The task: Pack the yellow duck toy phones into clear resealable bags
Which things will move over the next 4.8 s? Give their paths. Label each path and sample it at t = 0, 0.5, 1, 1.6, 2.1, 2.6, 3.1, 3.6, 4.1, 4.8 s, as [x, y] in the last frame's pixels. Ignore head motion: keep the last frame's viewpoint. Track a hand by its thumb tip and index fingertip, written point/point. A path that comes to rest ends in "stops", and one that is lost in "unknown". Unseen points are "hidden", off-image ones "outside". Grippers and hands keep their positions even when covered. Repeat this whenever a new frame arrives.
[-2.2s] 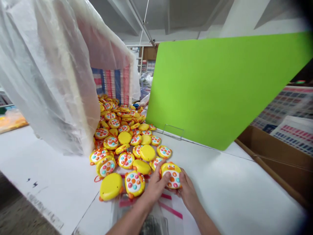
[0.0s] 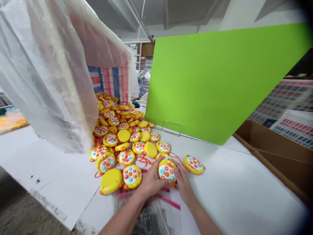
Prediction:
yellow duck toy phone: [167, 171] [169, 171] [196, 166] [187, 175] stops
yellow duck toy phone: [162, 157] [162, 157] [162, 157] [155, 169] [168, 178] [167, 180] [170, 178] [221, 182] stops
yellow duck toy phone: [164, 147] [164, 147] [164, 147] [164, 147] [164, 147] [164, 147] [164, 147] [161, 149] [165, 163] [173, 178]
left hand: [175, 184]/[164, 158] [173, 178]/[164, 157] [158, 164]/[155, 158] [165, 168]/[157, 159] [173, 180]/[167, 162] [171, 176]/[167, 162] [177, 189]/[166, 161] [166, 170]/[166, 169] [165, 169]/[164, 162] [176, 184]/[170, 165]
right hand: [174, 168]/[170, 161] [171, 168]/[170, 160] [190, 160]/[194, 152] [163, 177]/[163, 161] [177, 174]/[176, 168] unknown

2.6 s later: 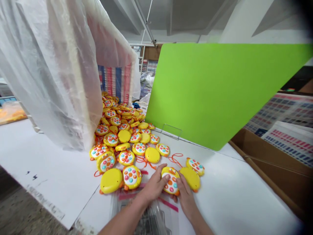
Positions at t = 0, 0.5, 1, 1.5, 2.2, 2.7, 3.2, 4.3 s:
yellow duck toy phone: [171, 181] [172, 180] [258, 199] stops
yellow duck toy phone: [163, 149] [163, 149] [161, 151] [165, 165] [173, 180] [212, 171] [210, 190] [210, 190]
yellow duck toy phone: [152, 155] [152, 155] [152, 155] [152, 155] [152, 155] [147, 159] [150, 159] [174, 182]
left hand: [171, 177]/[168, 165] [177, 191]/[166, 163] [166, 171]/[165, 171] [166, 171]/[164, 164] [176, 185]/[170, 167] [158, 167]/[154, 157] [154, 163]/[148, 154] [179, 195]/[170, 166]

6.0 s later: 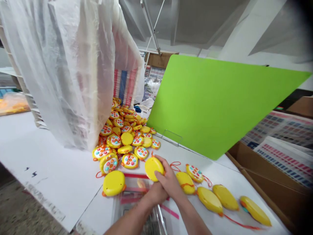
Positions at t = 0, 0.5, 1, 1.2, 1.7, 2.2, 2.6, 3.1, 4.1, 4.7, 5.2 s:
yellow duck toy phone: [154, 168] [172, 178] [173, 183] [173, 184] [174, 185] [174, 186] [177, 194] [175, 194] stops
red craft knife: hidden hidden hidden hidden hidden hidden outside outside outside [208, 216] [222, 226]
right hand: [157, 173]/[155, 155] [173, 184]/[183, 169] unknown

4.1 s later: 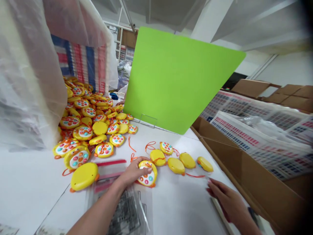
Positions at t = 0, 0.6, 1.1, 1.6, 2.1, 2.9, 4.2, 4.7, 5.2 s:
red craft knife: [211, 186] [168, 183] [177, 187] [170, 173] [167, 175] [166, 181] stops
left hand: [153, 170]/[149, 162] [153, 170]/[149, 163] [153, 170]/[150, 163] [153, 167]/[150, 162] [153, 169]/[151, 163] [155, 172]/[154, 168] stops
right hand: [209, 184]/[207, 182] [162, 170]/[160, 168] [168, 167]/[171, 179] [166, 171]/[161, 171] [162, 174]/[158, 174] [160, 179]/[158, 182] stops

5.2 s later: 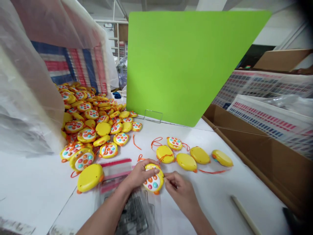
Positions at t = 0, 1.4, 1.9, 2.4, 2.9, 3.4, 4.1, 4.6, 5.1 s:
yellow duck toy phone: [153, 178] [154, 168] [151, 168] [164, 157] [174, 153] stops
yellow duck toy phone: [90, 178] [90, 178] [90, 178] [90, 178] [86, 181] [134, 147] [155, 161] [156, 165] [153, 165]
red craft knife: [171, 181] hidden hidden [151, 198] stops
left hand: [160, 171]/[158, 167] [154, 168]/[152, 152] [153, 172]/[149, 147] [154, 167]/[154, 153] [155, 166]/[155, 158] [153, 163]/[153, 155] [150, 159]/[151, 152] [159, 177]/[152, 151] [151, 161]/[151, 154]
right hand: [166, 179]/[166, 182] [160, 173]/[163, 158] [160, 163]/[159, 156] [168, 159]/[172, 149] [78, 210]/[69, 180] [133, 151]/[137, 138] [160, 161]/[159, 153] [158, 162]/[158, 156] [156, 164]/[157, 153]

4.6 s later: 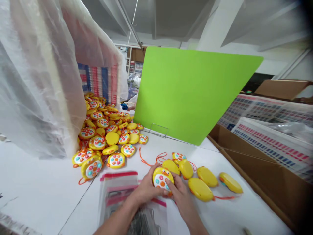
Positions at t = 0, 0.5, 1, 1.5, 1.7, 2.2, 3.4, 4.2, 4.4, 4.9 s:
yellow duck toy phone: [163, 181] [160, 180] [156, 145] [156, 145] [156, 145] [156, 145] [156, 145] [156, 145] [154, 145] [153, 151]
yellow duck toy phone: [128, 149] [128, 149] [128, 149] [134, 154] [145, 163] [156, 173] [159, 176] hidden hidden hidden
left hand: [168, 194]/[160, 165] [161, 175]/[160, 168] [151, 168]/[148, 164] [139, 162]/[138, 158] [140, 161]/[141, 159] [159, 176]/[151, 160] [160, 177]/[157, 164] [151, 166]/[153, 164] [147, 163]/[153, 164] [149, 163]/[147, 159]
right hand: [168, 177]/[167, 172] [165, 179]/[165, 168] [148, 162]/[147, 152] [132, 156]/[133, 151] [145, 169]/[144, 156] [160, 172]/[161, 168] [165, 171]/[163, 169] [169, 157]/[175, 147] [152, 146]/[156, 138] [153, 149]/[153, 147]

